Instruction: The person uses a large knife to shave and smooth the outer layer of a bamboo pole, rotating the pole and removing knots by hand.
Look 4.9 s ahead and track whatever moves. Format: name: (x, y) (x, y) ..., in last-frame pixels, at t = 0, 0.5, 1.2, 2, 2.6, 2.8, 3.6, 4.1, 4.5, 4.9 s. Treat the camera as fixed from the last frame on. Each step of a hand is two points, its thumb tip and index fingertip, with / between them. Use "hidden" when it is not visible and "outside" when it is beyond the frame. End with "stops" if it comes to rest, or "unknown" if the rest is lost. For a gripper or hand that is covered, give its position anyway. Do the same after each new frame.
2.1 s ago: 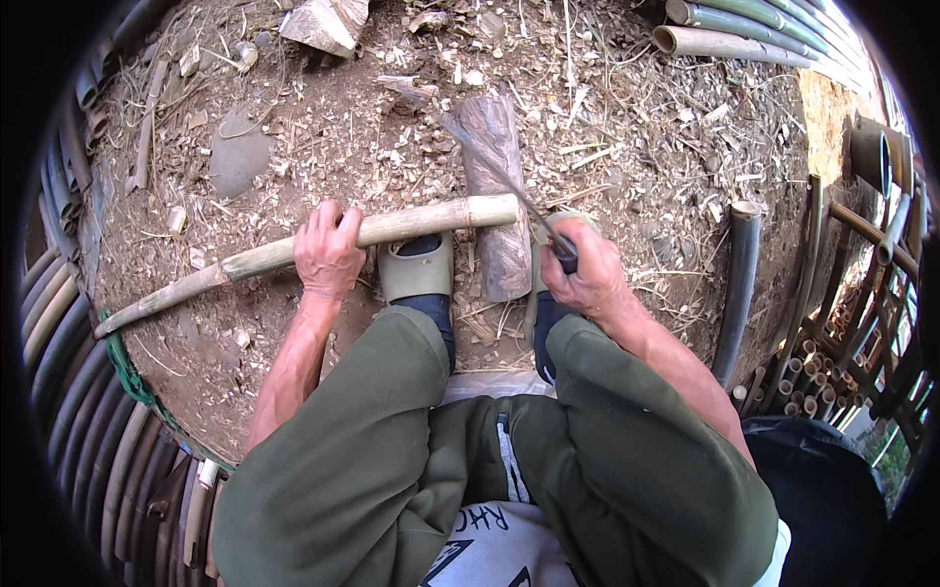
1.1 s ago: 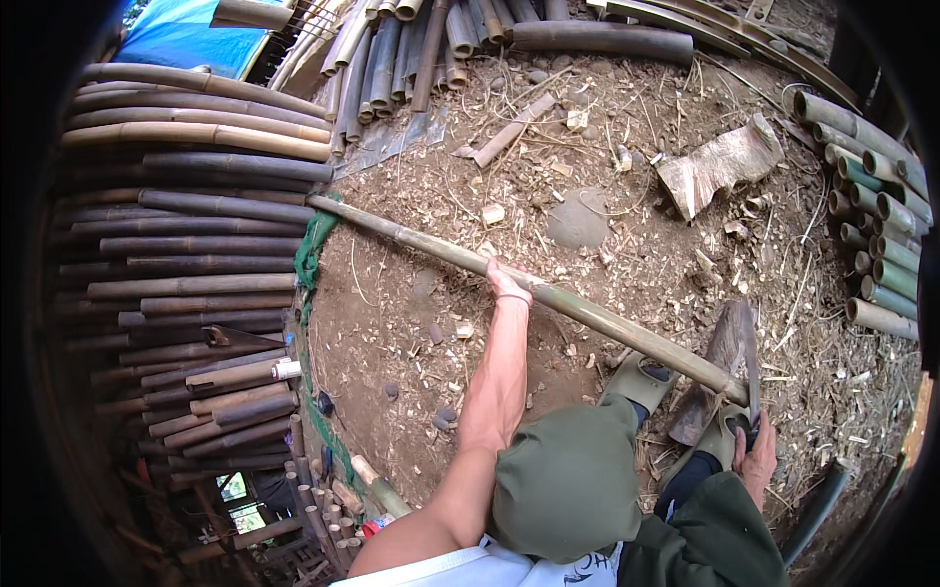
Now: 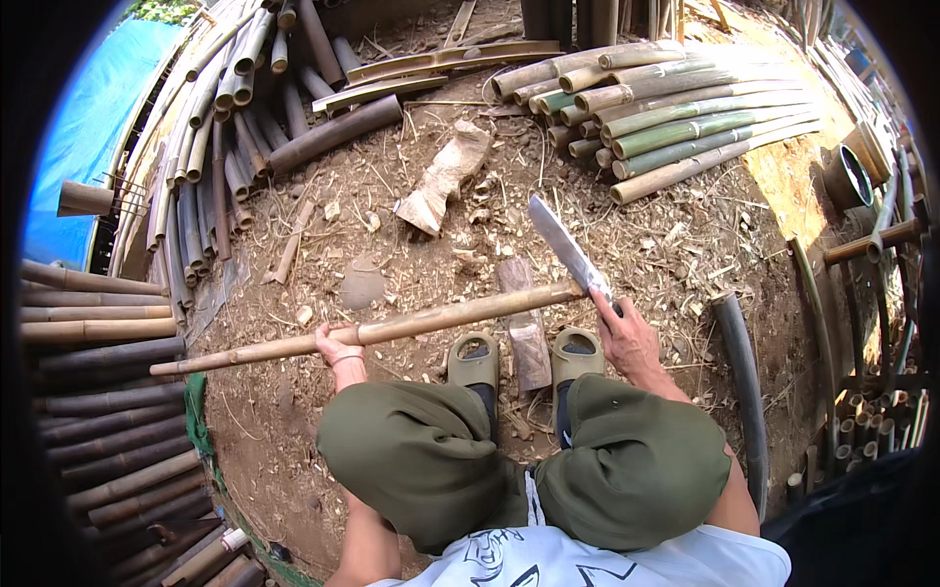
long pale bamboo pole: (374, 333) (261, 354) (404, 387) (407, 393) (406, 396) (402, 397) (403, 397) (405, 394) (418, 389) (419, 393)
large machete knife: (573, 257) (505, 277) (512, 303) (507, 299) (485, 306) (506, 304) (475, 281) (515, 313) (516, 305) (493, 295)
left hand: (318, 321)/(328, 324) (153, 352)/(157, 332) (303, 452)/(268, 427) (317, 450)/(297, 426) (311, 447)/(289, 426) (313, 445)/(290, 426) (308, 440)/(286, 427) (306, 434)/(283, 420) (327, 455)/(309, 432) (331, 459)/(309, 442)
right hand: (602, 321)/(594, 287) (535, 332)/(529, 296) (547, 347)/(549, 326) (534, 342)/(543, 329) (532, 346)/(540, 330) (531, 344)/(544, 333) (525, 345)/(534, 324) (545, 342)/(564, 336) (542, 346)/(550, 328) (529, 345)/(539, 328)

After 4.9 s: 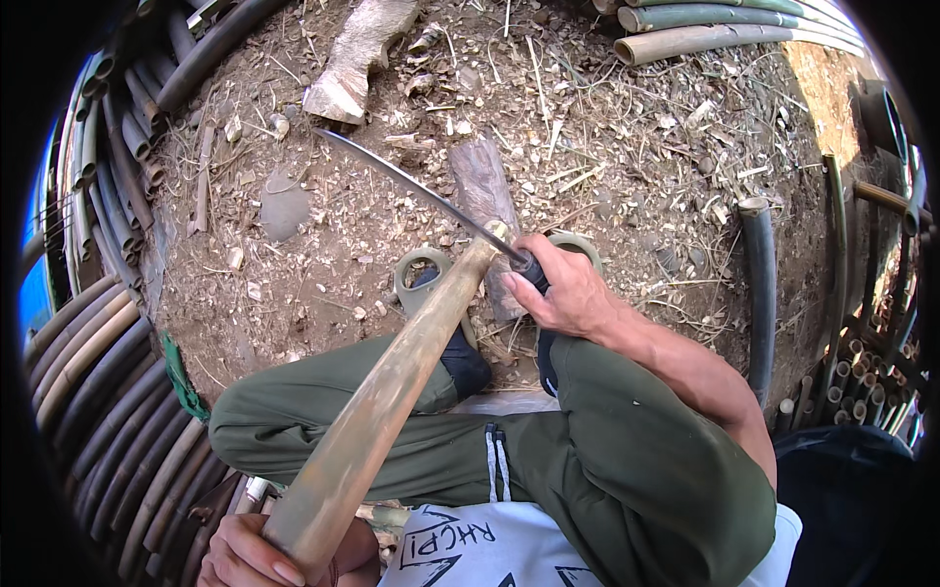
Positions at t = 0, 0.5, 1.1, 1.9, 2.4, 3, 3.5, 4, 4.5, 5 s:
long pale bamboo pole: (338, 473) (338, 477) (360, 496) (345, 497) (344, 492) (343, 482) (340, 486) (341, 481) (341, 489) (345, 488)
large machete knife: (448, 208) (482, 217) (494, 216) (454, 193) (454, 224) (448, 178) (482, 217) (476, 215) (456, 229) (494, 210)
right hand: (506, 280)/(520, 251) (523, 265)/(542, 252) (533, 263)/(546, 248) (514, 284)/(524, 254) (517, 276)/(529, 253) (525, 292)/(533, 253) (521, 270)/(534, 243) (523, 272)/(532, 247) (518, 280)/(531, 254) (542, 262)/(552, 242)

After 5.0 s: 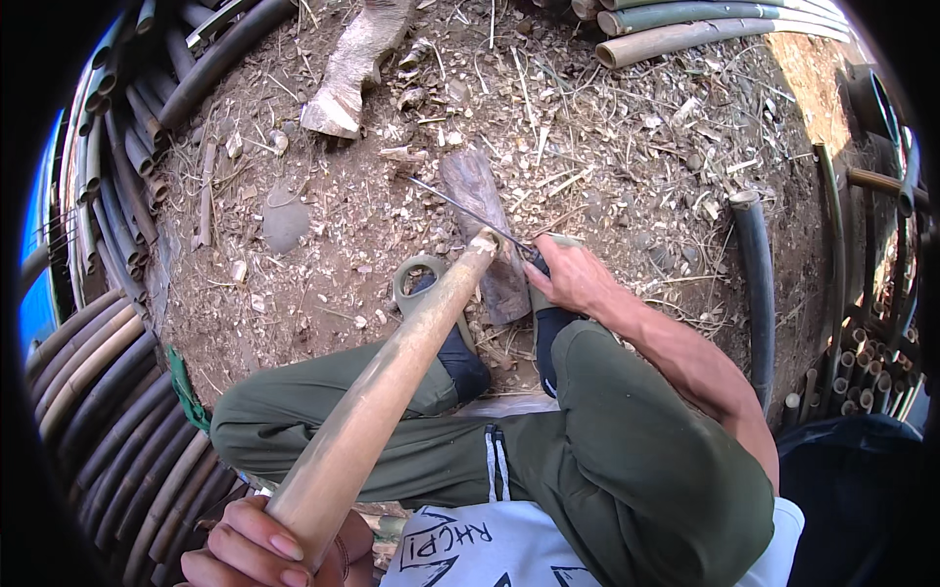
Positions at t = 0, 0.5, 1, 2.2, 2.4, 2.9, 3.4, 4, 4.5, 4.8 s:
long pale bamboo pole: (332, 474) (329, 476) (332, 467) (349, 481) (354, 477) (355, 462) (356, 484) (98, 521) (248, 333) (329, 281)
large machete knife: (482, 220) (427, 238) (489, 223) (443, 221) (474, 223) (443, 220) (483, 236) (576, 124) (640, 163) (592, 205)
right hand: (531, 268)/(540, 248) (504, 292)/(513, 264) (523, 269)/(534, 252) (502, 288)/(509, 262) (518, 279)/(528, 259) (508, 280)/(517, 257) (527, 269)/(539, 253) (605, 220)/(607, 176) (652, 244)/(659, 207) (602, 271)/(618, 232)

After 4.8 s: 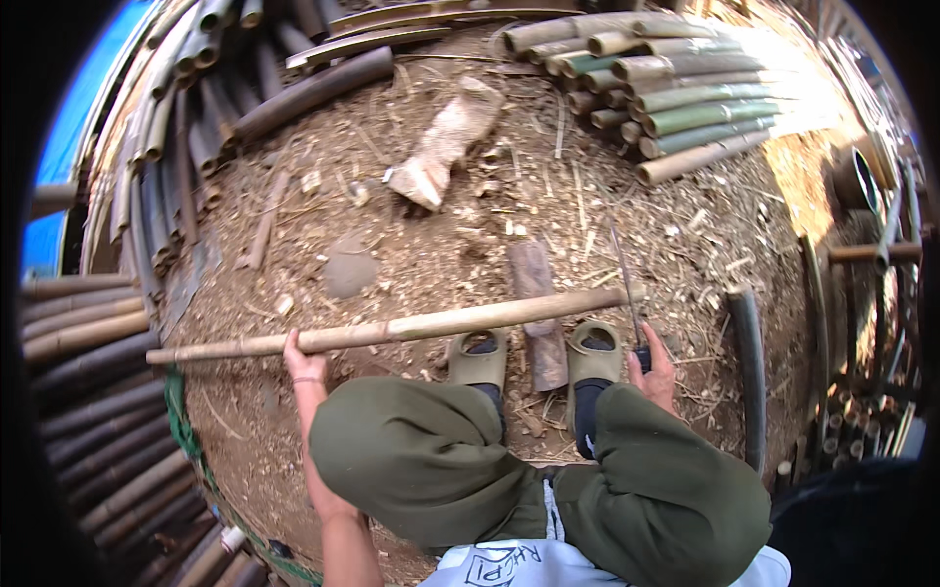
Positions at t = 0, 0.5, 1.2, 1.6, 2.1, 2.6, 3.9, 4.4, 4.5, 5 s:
long pale bamboo pole: (374, 333) (432, 336) (439, 346) (446, 346) (445, 345) (451, 341) stops
large machete knife: (632, 301) (641, 297) (596, 307) (639, 298) (634, 296) (625, 301) (594, 321) (585, 319) (643, 304) (646, 303)
left hand: (294, 328)/(301, 327) (423, 348)/(413, 325) (423, 363)/(421, 349) (433, 357)/(433, 329) (428, 359)/(431, 328) (433, 351)/(430, 334) (442, 348)/(440, 327) (442, 349)/(444, 335) (443, 351)/(445, 338) (433, 342)/(430, 327)
right hand: (634, 354)/(649, 323) (641, 333)/(635, 340) (611, 342)/(608, 353) (622, 332)/(617, 345) (618, 338)/(614, 349) (618, 343)/(613, 355) (616, 348)/(611, 362) (613, 345)/(610, 356) (617, 341)/(611, 352) (624, 334)/(619, 350)

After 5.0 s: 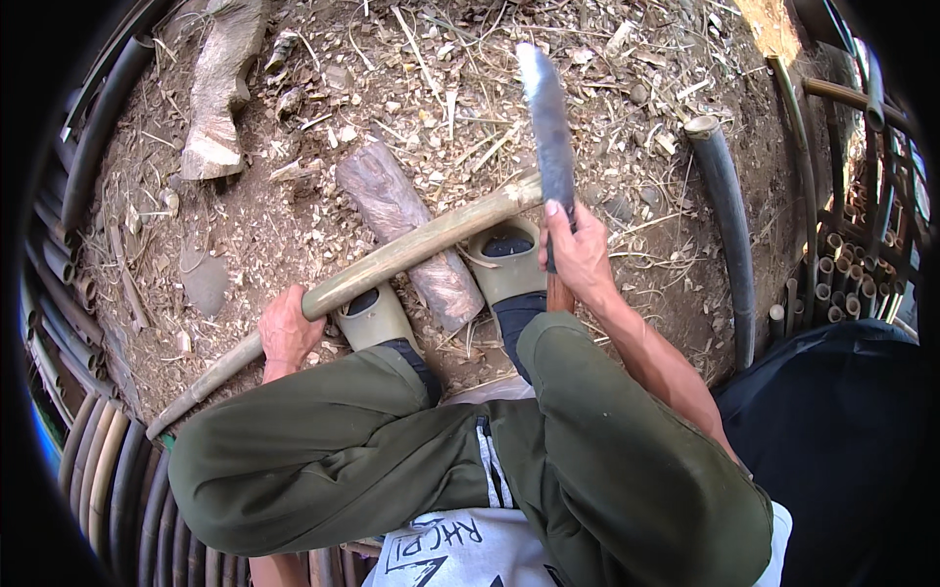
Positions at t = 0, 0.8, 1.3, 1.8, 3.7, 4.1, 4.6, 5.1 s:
long pale bamboo pole: (335, 291) (336, 292) (361, 281) (363, 278) (343, 287) stops
large machete knife: (555, 161) (510, 174) (563, 154) (485, 214) (580, 156) (593, 152) (590, 155) (577, 156)
left hand: (316, 310)/(304, 297) (319, 321)/(310, 303) (345, 304)/(334, 280) (364, 295)/(337, 276) (347, 312)/(319, 295) (348, 314)/(322, 294) (347, 314)/(324, 299) (341, 306)/(314, 287)
right hand: (533, 218)/(536, 237) (531, 224)/(529, 233) (573, 239)/(583, 191) (545, 256)/(538, 219) (577, 204)/(572, 219) (579, 197)/(571, 210) (568, 210)/(562, 227) (578, 203)/(566, 210)

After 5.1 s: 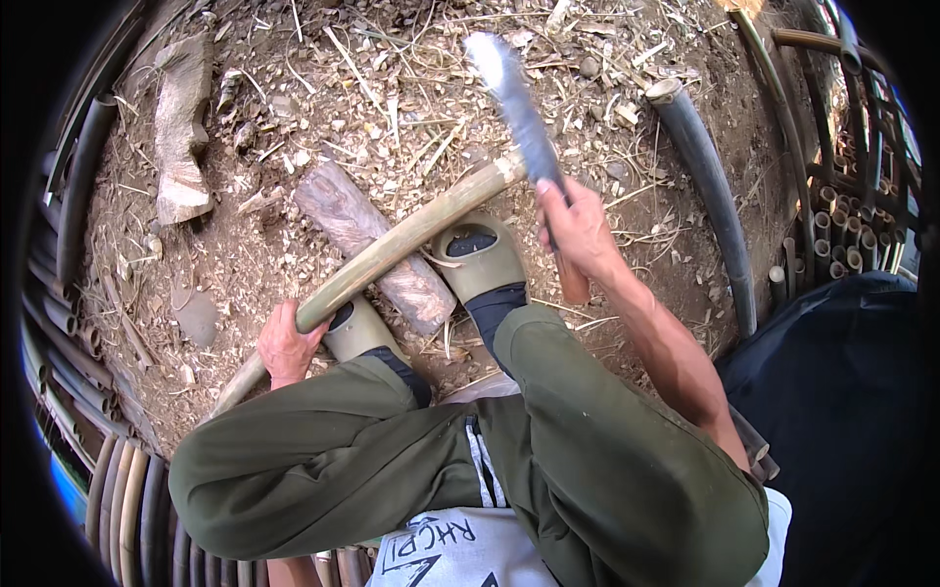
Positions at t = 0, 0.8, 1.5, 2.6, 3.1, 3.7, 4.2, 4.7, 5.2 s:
long pale bamboo pole: (326, 299) (302, 317) (134, 406) outside outside outside outside outside outside
large machete knife: (532, 144) (564, 158) (532, 98) (339, 439) outside (303, 572) outside (320, 579) outside
left hand: (324, 322)/(296, 307) (214, 387)/(221, 392) unknown
right hand: (537, 192)/(528, 200) (575, 224)/(573, 191) (606, 183)/(591, 118) (477, 508)/(484, 457) outside (432, 570)/(451, 533) outside (426, 568)/(451, 552) (466, 569)/(493, 555)

